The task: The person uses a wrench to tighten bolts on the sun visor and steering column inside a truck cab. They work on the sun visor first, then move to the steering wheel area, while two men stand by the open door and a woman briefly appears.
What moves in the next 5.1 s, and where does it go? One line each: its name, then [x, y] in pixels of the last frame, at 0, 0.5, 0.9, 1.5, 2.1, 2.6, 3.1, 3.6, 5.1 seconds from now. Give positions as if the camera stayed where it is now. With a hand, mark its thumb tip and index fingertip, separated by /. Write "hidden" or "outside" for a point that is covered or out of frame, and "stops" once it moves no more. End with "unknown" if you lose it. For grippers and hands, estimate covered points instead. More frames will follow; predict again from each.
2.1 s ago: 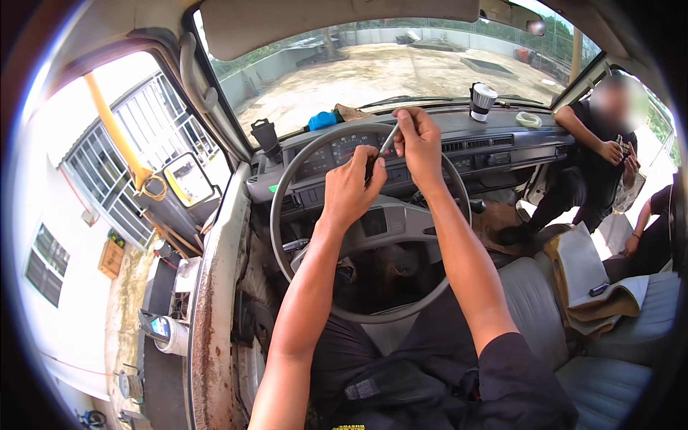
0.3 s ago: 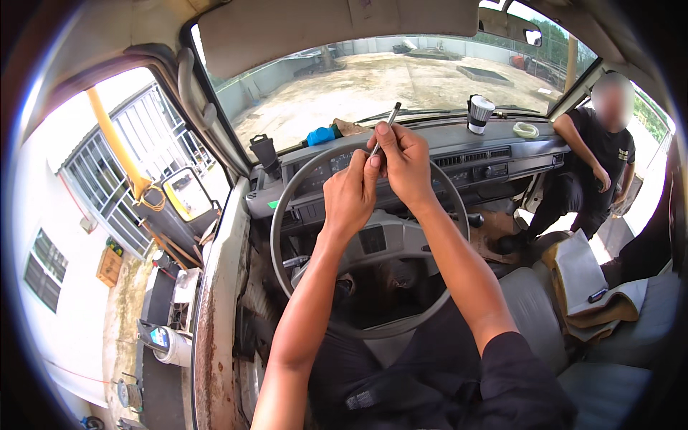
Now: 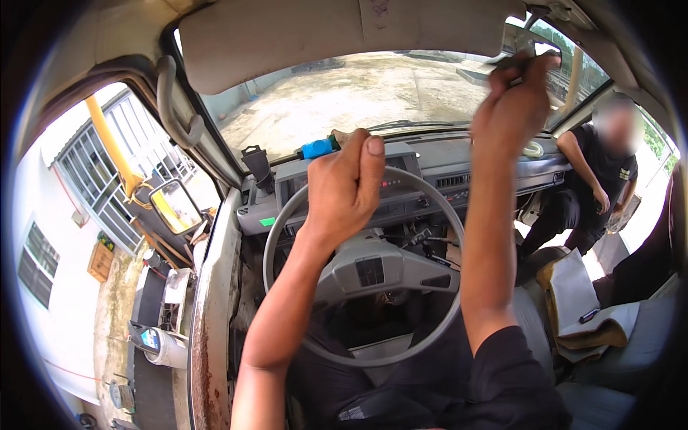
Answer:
ballpoint pen with black ends: [527, 73] [444, 8] [455, 18] [445, 17] [445, 19] [444, 19] [450, 19] stops
left hand: [382, 137]/[378, 151] [378, 36]/[374, 59] [377, 38]/[384, 59] [378, 35]/[377, 79] unknown
right hand: [523, 50]/[497, 61] outside outside/[435, 21] outside/[422, 24] outside/[421, 25] outside/[420, 21] outside/[424, 23] outside/[425, 22] outside/[423, 27]

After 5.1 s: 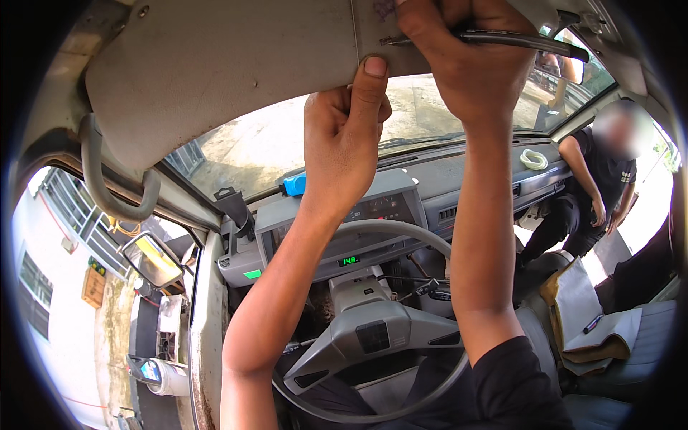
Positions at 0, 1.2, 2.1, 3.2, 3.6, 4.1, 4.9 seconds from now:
left hand: [377, 53]/[371, 126] [378, 51]/[372, 125] [379, 52]/[373, 126] [377, 54]/[372, 127] [377, 55]/[372, 125] [375, 52]/[369, 123] [377, 68]/[383, 105]

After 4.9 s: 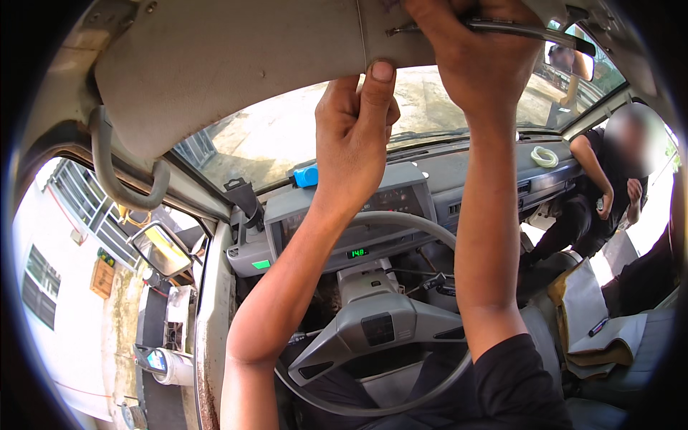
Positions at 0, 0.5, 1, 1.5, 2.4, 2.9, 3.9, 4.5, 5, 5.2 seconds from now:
ballpoint pen with black ends: [497, 27] [496, 27] [496, 27] [496, 27] [495, 26] [496, 27] [512, 31] [452, 136] [454, 207] [414, 221]
left hand: [386, 58]/[392, 95] [384, 60]/[399, 87] [384, 62]/[399, 89] [384, 61]/[397, 89] [385, 62]/[399, 84] [387, 63]/[402, 78] [382, 68]/[397, 85] [374, 142]/[381, 128] [376, 232]/[372, 216] [377, 238]/[376, 221]
right hand: outside/[453, 27] outside/[452, 29] outside/[450, 28] outside/[449, 27] outside/[450, 27] outside/[458, 26] outside/[473, 30] [416, 126]/[424, 144] [424, 181]/[422, 203] [394, 197]/[393, 215]

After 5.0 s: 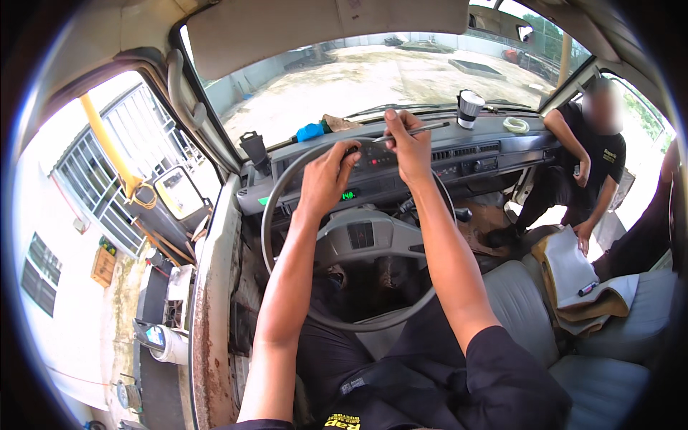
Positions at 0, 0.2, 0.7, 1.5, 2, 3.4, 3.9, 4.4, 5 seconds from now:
ballpoint pen with black ends: [413, 131] [384, 145] [395, 141] [377, 159] [368, 169] [352, 144] [361, 147] [364, 149] [373, 170]
left hand: [357, 156]/[354, 146] [358, 159]/[357, 147] [364, 169]/[359, 158] [364, 178]/[358, 177] [365, 176]/[361, 178] [356, 165]/[343, 150] [366, 172]/[356, 153] [367, 174]/[356, 157] [366, 188]/[366, 172]
right hand: [387, 111]/[389, 131] [368, 124]/[370, 143] [371, 125]/[378, 151] [391, 122]/[384, 130] [371, 135]/[375, 154] [360, 157]/[359, 141] [363, 162]/[363, 151] [366, 165]/[366, 150] [372, 175]/[370, 161]

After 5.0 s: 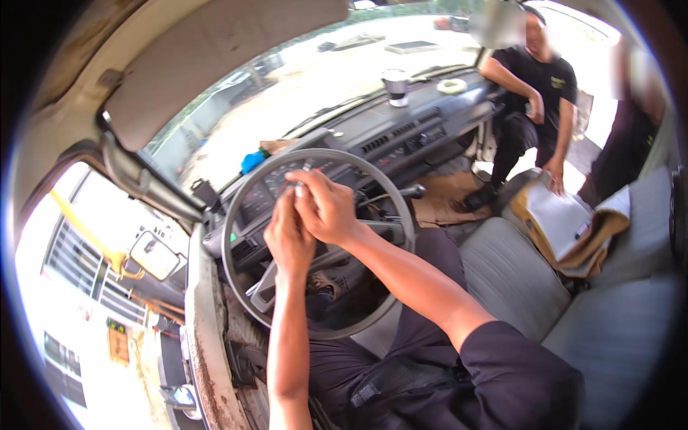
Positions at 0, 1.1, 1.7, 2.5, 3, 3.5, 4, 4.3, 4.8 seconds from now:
ballpoint pen with black ends: [301, 183] [351, 283] [353, 281] [341, 277] [333, 272] [334, 275] [334, 277] [339, 274] [342, 273]
left hand: [303, 202]/[297, 187] [345, 292]/[338, 295] [348, 293]/[341, 289] [339, 290]/[334, 289] [335, 286]/[337, 281] [341, 292]/[340, 278] [342, 295]/[343, 283] [346, 294]/[343, 287] [344, 294]/[343, 294]
right hand: [299, 188]/[292, 176] [361, 288]/[358, 275] [358, 287]/[360, 276] [347, 297]/[338, 269] [341, 298]/[320, 256] [342, 312]/[309, 272] [346, 318]/[315, 280] [347, 315]/[330, 280] [346, 314]/[341, 283]

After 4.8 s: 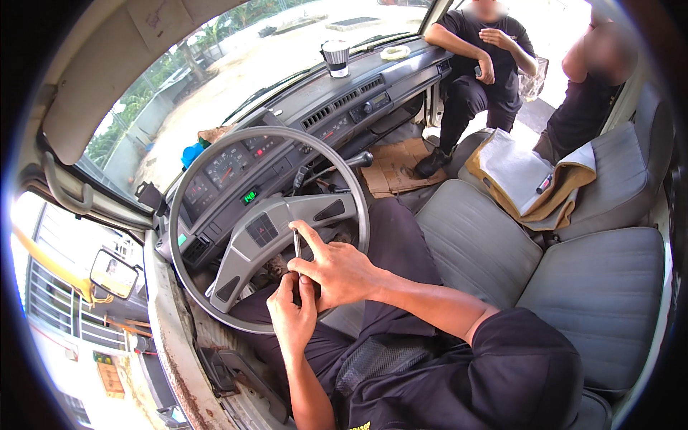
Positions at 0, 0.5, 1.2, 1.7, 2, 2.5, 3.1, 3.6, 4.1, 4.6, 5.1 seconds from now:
ballpoint pen with black ends: [298, 254] [295, 253] [281, 259] [297, 251] [302, 253] [309, 252] [316, 252] [300, 252] [309, 247] [298, 249] [301, 254]
left hand: [303, 276]/[302, 277] [294, 271]/[295, 268] [287, 270]/[289, 272] [306, 271]/[300, 257] [311, 276]/[301, 263] [318, 272]/[313, 270] [310, 267]/[310, 269] [308, 271]/[306, 270] [316, 268]/[309, 266] [302, 270]/[303, 267] [300, 265]/[300, 260]
right hand: [310, 297]/[299, 265] [304, 297]/[267, 251] [300, 293]/[270, 245] [306, 286]/[273, 246] [316, 297]/[272, 262] [323, 289]/[293, 262] [315, 289]/[275, 247] [312, 291]/[274, 244] [318, 292]/[288, 259] [313, 291]/[278, 254] [311, 298]/[273, 245]

